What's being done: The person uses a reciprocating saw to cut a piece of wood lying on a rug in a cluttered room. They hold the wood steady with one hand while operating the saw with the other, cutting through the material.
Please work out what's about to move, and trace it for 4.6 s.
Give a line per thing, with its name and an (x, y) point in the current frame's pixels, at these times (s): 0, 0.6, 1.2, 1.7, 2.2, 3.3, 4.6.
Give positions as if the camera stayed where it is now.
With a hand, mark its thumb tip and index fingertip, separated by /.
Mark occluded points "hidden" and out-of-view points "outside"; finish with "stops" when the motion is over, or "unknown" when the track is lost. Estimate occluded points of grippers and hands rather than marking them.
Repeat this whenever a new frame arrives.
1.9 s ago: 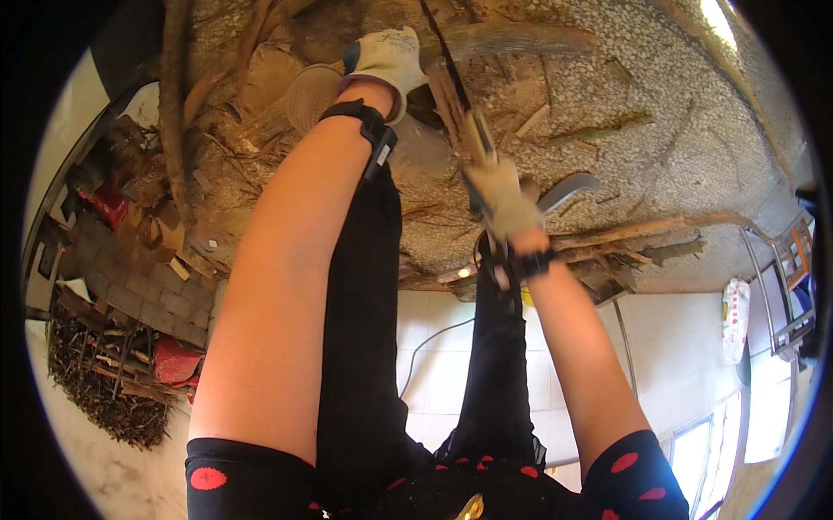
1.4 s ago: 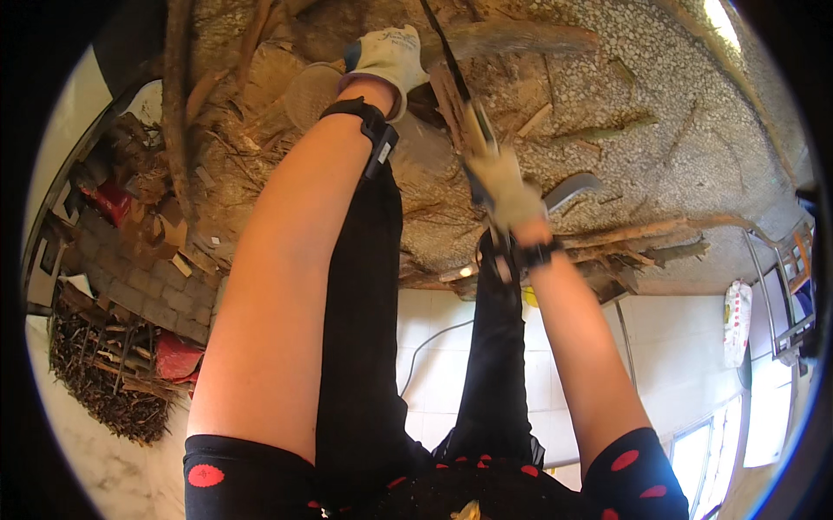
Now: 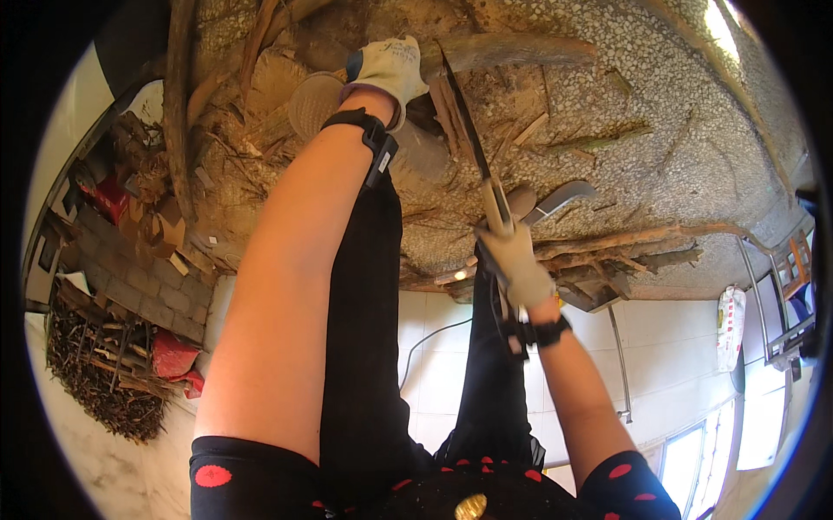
hand saw with black blade and cream handle: (487, 178) (458, 95) (442, 62) (472, 169) (470, 169) (456, 76) (484, 189)
thick mossy branch: (433, 55) (432, 48) (421, 38) (425, 46) (426, 48) (430, 49) (433, 50)
left hand: (418, 78)/(398, 50) (419, 79)/(398, 43) (411, 70)/(390, 32) (415, 75)/(390, 44) (416, 74)/(392, 40) (418, 75)/(397, 42) (419, 75)/(400, 42)
right hand: (467, 221)/(481, 207) (448, 168)/(463, 163) (433, 117)/(447, 116) (457, 209)/(470, 205) (453, 208)/(468, 202) (451, 146)/(464, 153) (461, 227)/(475, 219)

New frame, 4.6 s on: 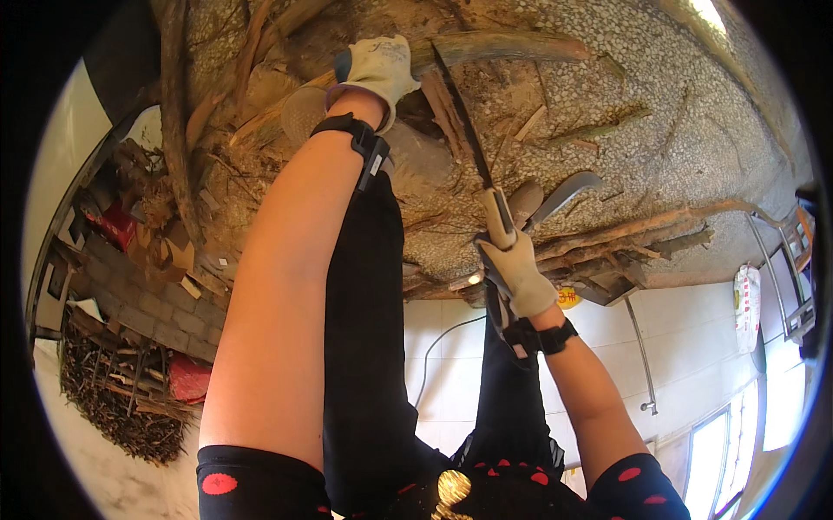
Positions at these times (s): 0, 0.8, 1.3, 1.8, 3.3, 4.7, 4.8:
hand saw with black blade and cream handle: (489, 187) (448, 79) (445, 73) (449, 79) (440, 60) (470, 116) (441, 65)
right hand: (469, 228)/(482, 219) (444, 146)/(455, 153) (439, 142)/(451, 147) (449, 154)/(458, 155) (444, 140)/(452, 141) (462, 185)/(469, 176) (444, 142)/(448, 134)

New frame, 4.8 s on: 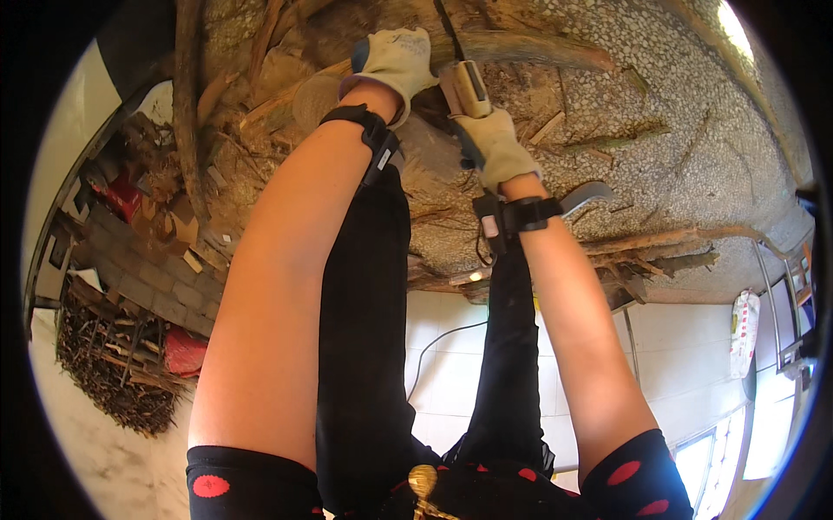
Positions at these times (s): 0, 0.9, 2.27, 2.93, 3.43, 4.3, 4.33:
hand saw with black blade and cream handle: (462, 61) (475, 81) (506, 178) (464, 60) (462, 52) (494, 156) (490, 139)
right hand: (458, 140)/(462, 131) (464, 165)/(473, 147) (485, 215)/(499, 210) (458, 121)/(465, 129) (459, 143)/(462, 124) (472, 201)/(491, 186) (469, 185)/(485, 174)

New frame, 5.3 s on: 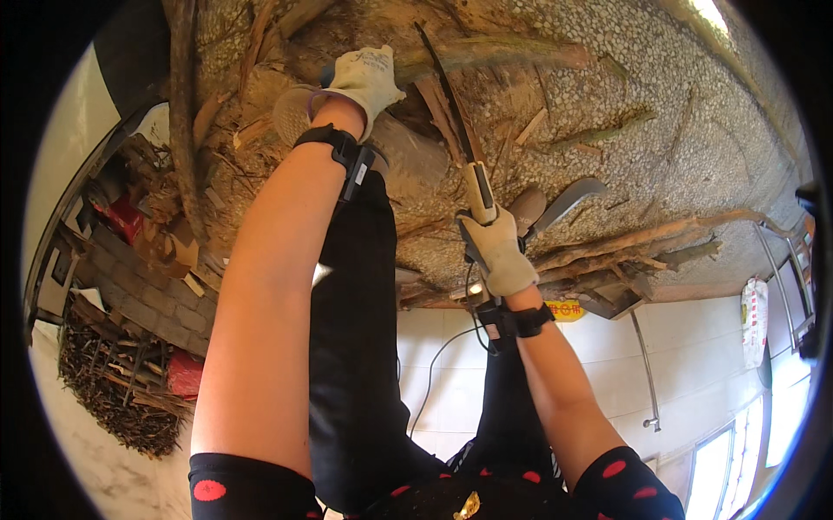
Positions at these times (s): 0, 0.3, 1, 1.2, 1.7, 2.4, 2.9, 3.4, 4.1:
hand saw with black blade and cream handle: (470, 162) (476, 158) (437, 62) (483, 175) (487, 172) (474, 118) (479, 125) (480, 133) (447, 68)
right hand: (456, 215)/(469, 207) (464, 205)/(478, 196) (435, 131)/(449, 132) (466, 220)/(484, 205) (471, 220)/(489, 206) (468, 185)/(484, 179) (472, 185)/(489, 178) (473, 193)/(488, 185) (461, 165)/(455, 154)

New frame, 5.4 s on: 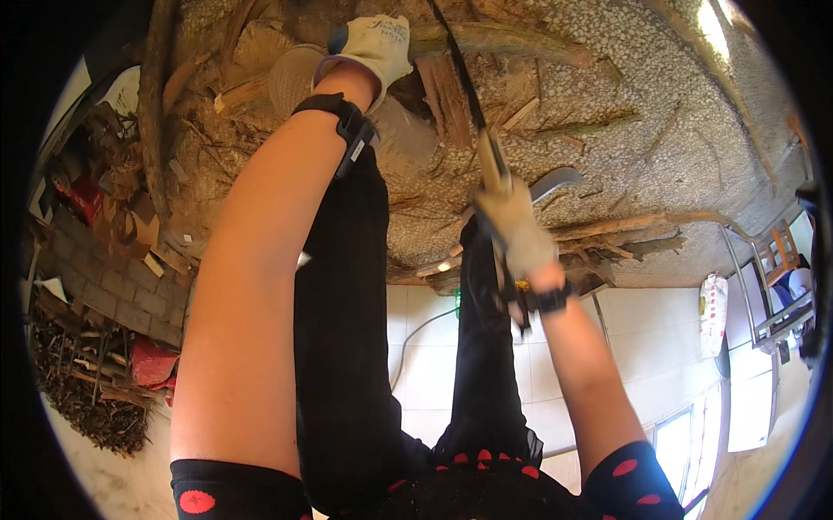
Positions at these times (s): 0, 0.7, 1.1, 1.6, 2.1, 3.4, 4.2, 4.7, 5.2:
hand saw with black blade and cream handle: (483, 130) (453, 42) (455, 69) (457, 63) (463, 76) (485, 160) (448, 35) (447, 45) (451, 43)
right hand: (465, 189)/(479, 182) (436, 120)/(447, 120) (445, 137)/(455, 141) (448, 135)/(460, 139) (451, 144)/(466, 146) (464, 199)/(481, 196) (439, 115)/(446, 121) (434, 118)/(446, 120) (441, 118)/(449, 119)

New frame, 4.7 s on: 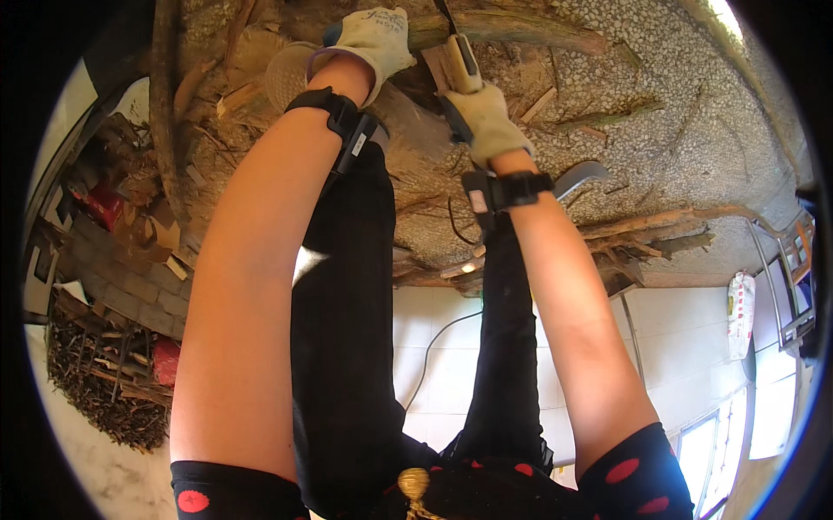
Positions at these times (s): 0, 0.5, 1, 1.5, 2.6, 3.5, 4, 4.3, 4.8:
hand saw with black blade and cream handle: (454, 36) (457, 33) (591, 260) (640, 286) (623, 294) (664, 363) (680, 376) (739, 353) (775, 375)
thick mossy branch: (420, 27) (423, 29) (427, 26) (448, 25) outside stops
left hand: (409, 58)/(392, 23) (408, 51)/(394, 21) (403, 47)/(388, 11) (417, 63)/(405, 13) (431, 66)/(389, 7) (242, 415)/(225, 411) (264, 388)/(253, 381) (270, 381)/(267, 378) (221, 374)/(225, 368)
right hand: (446, 113)/(460, 114) (454, 112)/(463, 113) (560, 316)/(568, 307) (605, 331)/(609, 325) (600, 338)/(605, 335) (638, 390)/(637, 384) (656, 402)/(658, 396) (705, 384)/(709, 376) (734, 402)/(733, 402)

